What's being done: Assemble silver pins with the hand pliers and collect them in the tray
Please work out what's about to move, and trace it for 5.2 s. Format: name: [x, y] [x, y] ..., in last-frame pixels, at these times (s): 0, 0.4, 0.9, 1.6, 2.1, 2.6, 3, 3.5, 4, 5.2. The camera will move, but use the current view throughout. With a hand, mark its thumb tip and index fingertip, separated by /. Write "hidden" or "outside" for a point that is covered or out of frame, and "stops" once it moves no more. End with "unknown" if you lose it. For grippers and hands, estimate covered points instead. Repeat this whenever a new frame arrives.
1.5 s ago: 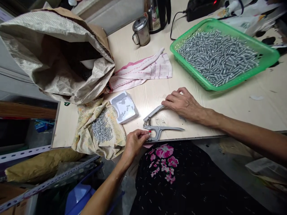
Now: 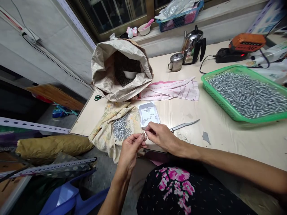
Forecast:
silver hand pliers: [173, 135] [173, 135] [179, 139] [180, 136] [181, 136] [179, 138] [182, 138] [182, 138] [186, 139] [158, 107]
small silver pin: hidden [142, 140] [171, 144] [172, 141] [171, 144] [171, 145] [171, 145] [171, 146] hidden hidden
left hand: [145, 136]/[143, 136] [144, 141]/[141, 139] [172, 143]/[168, 145] [177, 140]/[169, 145] [173, 144]/[168, 147] [173, 144]/[167, 149] [174, 145]/[167, 149] [172, 144]/[169, 147] [186, 146]/[188, 128] [158, 110]/[160, 101]
right hand: [146, 132]/[147, 135] [149, 127]/[147, 128] [192, 144]/[188, 147] [192, 139]/[190, 143] [188, 132]/[185, 133] [187, 118]/[185, 121] [190, 145]/[186, 120] [191, 142]/[189, 130] [193, 145]/[194, 133] [163, 109]/[163, 102]

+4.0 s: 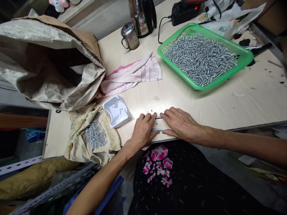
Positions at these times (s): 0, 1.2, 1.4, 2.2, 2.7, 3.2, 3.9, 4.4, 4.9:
silver hand pliers: [157, 125] [119, 103] [119, 104] [114, 108] [153, 113] [152, 123] [149, 123] stops
left hand: [158, 131]/[156, 114] [122, 106]/[120, 95] [123, 108]/[120, 92] [109, 91]/[109, 96] [99, 124]/[100, 126] [95, 126]/[99, 125] [144, 130]/[141, 133] [147, 130]/[143, 134] [146, 133]/[144, 136]
right hand: [163, 129]/[161, 117] [125, 104]/[123, 96] [125, 107]/[126, 100] [123, 98]/[127, 102] [171, 112]/[168, 110] [165, 119]/[163, 119] [165, 120]/[163, 123] [166, 120]/[165, 125] [166, 121]/[165, 125]

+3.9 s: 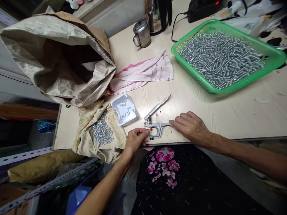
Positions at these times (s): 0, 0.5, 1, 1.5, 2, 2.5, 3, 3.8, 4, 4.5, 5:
silver hand pliers: [158, 124] [159, 123] [159, 125] [160, 127] [160, 128] [167, 125] [133, 106] [126, 105] [124, 106] [130, 105] [162, 127]
small silver pin: [149, 131] [152, 132] [151, 133] [152, 137] [152, 138] hidden hidden hidden hidden hidden hidden
left hand: [152, 131]/[149, 133] [156, 131]/[150, 134] [154, 134]/[151, 137] [155, 137]/[152, 140] [154, 137]/[151, 140] [166, 131]/[166, 113] [132, 106]/[131, 101] [126, 102]/[128, 92] [121, 96]/[124, 94] [108, 91]/[111, 91] [106, 118]/[106, 119]
right hand: [176, 123]/[172, 125] [176, 122]/[174, 127] [176, 124]/[175, 128] [170, 132]/[160, 108] [170, 130]/[165, 112] [172, 129]/[169, 117] [139, 99]/[138, 98] [131, 106]/[134, 101] [130, 106]/[132, 102] [140, 102]/[146, 103] [174, 126]/[174, 126]

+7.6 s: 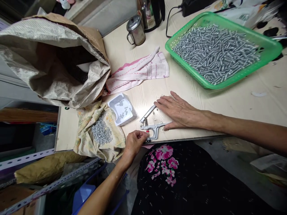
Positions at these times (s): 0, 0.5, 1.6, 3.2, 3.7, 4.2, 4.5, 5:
silver hand pliers: [155, 125] [155, 125] [162, 121] [123, 111] [158, 125] [155, 124] stops
small silver pin: hidden hidden hidden hidden hidden [100, 116] [139, 132] [148, 134]
left hand: [150, 133]/[147, 137] [148, 133]/[147, 137] [164, 124]/[160, 122] [105, 92]/[109, 93] [102, 116]/[104, 117] [101, 118]/[102, 118] [139, 134]/[139, 133] [149, 133]/[147, 135]
right hand: [163, 128]/[155, 104] [163, 125]/[161, 113] [164, 120]/[167, 122] [137, 106]/[144, 107] [171, 124]/[173, 124] [166, 122]/[163, 120] [165, 120]/[165, 123] [166, 121]/[166, 124]

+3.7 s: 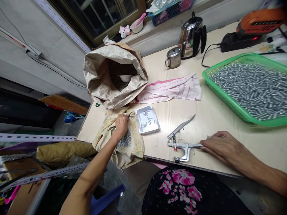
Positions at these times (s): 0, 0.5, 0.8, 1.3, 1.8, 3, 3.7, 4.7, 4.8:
silver hand pliers: [184, 144] [180, 142] [181, 142] [181, 141] [182, 143] [185, 142] [158, 113] [150, 115] [153, 114]
small silver pin: hidden [128, 118] [165, 145] [172, 150] [173, 152] hidden hidden hidden hidden
left hand: [128, 119]/[129, 120] [129, 121]/[129, 122] [165, 147]/[163, 145] [174, 150]/[170, 152] [177, 153]/[171, 157] [187, 151]/[182, 134] [157, 116]/[155, 111] unknown
right hand: [201, 147]/[202, 148] [195, 144]/[191, 140] [194, 142]/[193, 144] [196, 143]/[194, 146] [194, 145]/[194, 146] [194, 146]/[193, 135] [164, 112]/[164, 110] [161, 111]/[162, 113] [165, 110]/[166, 113]

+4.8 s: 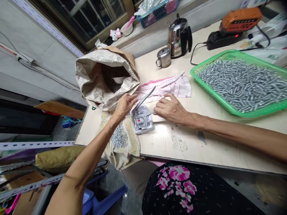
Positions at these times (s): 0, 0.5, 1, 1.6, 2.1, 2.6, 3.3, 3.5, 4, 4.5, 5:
silver hand pliers: [144, 114] [183, 138] [177, 140] [177, 140] [177, 139] [178, 139] [179, 140] [178, 140] [179, 140] [179, 140] [184, 138]
small silver pin: hidden hidden hidden [145, 136] [169, 147] [169, 149] [171, 149] [170, 149] [170, 149] [170, 150] hidden
left hand: [135, 101]/[137, 99] [123, 126]/[122, 128] [122, 130]/[122, 129] [146, 138]/[144, 137] [173, 146]/[167, 150] [172, 149]/[167, 155] [176, 150]/[169, 153] [174, 150]/[168, 153] [174, 149]/[168, 154] [171, 149]/[168, 153] [183, 145]/[182, 126]
right hand: [155, 110]/[157, 112] [201, 140]/[199, 141] [191, 141]/[192, 141] [190, 140]/[188, 140] [192, 139]/[189, 140] [187, 148]/[182, 128] [184, 121]/[183, 123] [182, 120]/[181, 122] [188, 147]/[179, 122] [186, 143]/[185, 129] [186, 142]/[186, 132]

